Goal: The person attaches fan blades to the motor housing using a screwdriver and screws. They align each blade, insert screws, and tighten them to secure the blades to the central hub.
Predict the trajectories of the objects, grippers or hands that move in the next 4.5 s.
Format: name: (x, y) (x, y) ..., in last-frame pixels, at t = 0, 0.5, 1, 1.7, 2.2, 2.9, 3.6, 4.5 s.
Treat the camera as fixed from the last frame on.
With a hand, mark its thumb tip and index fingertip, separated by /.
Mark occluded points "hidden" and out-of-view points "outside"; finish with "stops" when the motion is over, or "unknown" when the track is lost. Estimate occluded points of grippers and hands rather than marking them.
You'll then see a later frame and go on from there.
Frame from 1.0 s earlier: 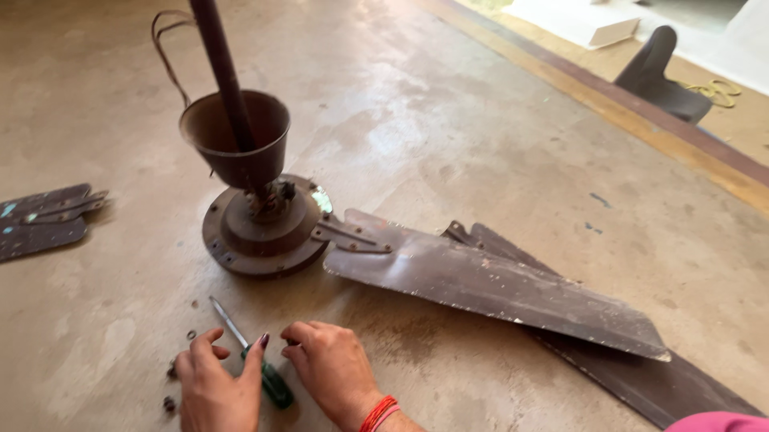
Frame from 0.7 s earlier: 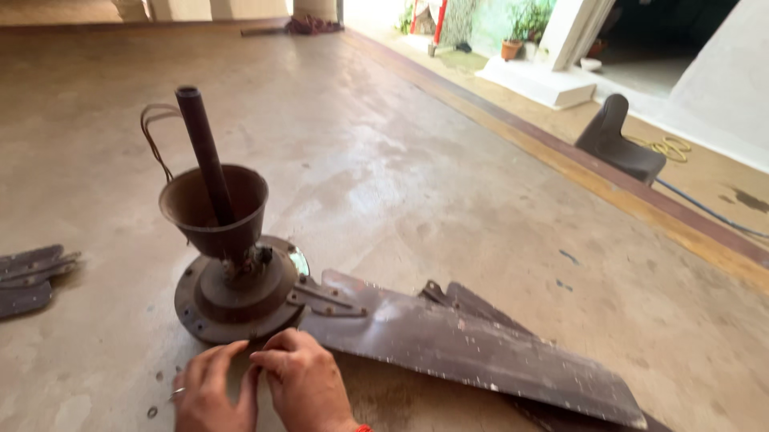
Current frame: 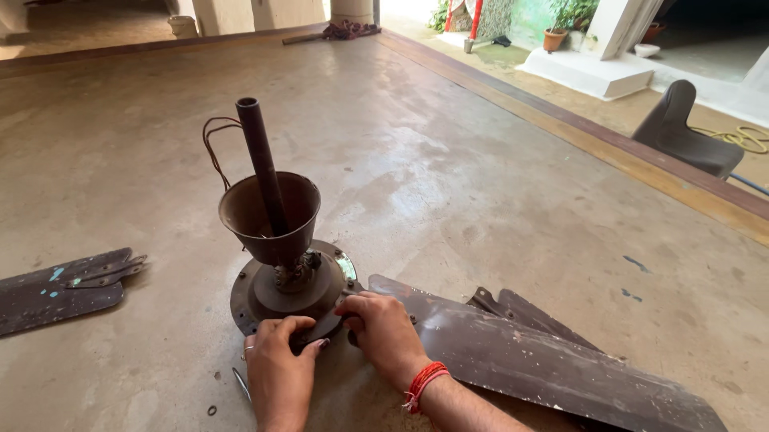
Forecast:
brown paint-speckled metal fan blade with bracket: (523, 358) (504, 355) (524, 359) (524, 338) (527, 347) (520, 352) (529, 367) (535, 362)
left hand: (320, 346)/(308, 325) (326, 338)/(310, 327) (333, 336)/(323, 331) (362, 340)/(367, 339) (360, 340)/(366, 340) (353, 342)/(347, 342) (342, 324)/(334, 308) (338, 329)/(327, 323)
right hand: (350, 319)/(339, 311) (354, 301)/(346, 295) (349, 302)/(349, 307) (352, 305)/(340, 306) (354, 307)/(345, 307) (348, 304)/(349, 306) (353, 312)/(347, 316) (345, 315)/(352, 311)

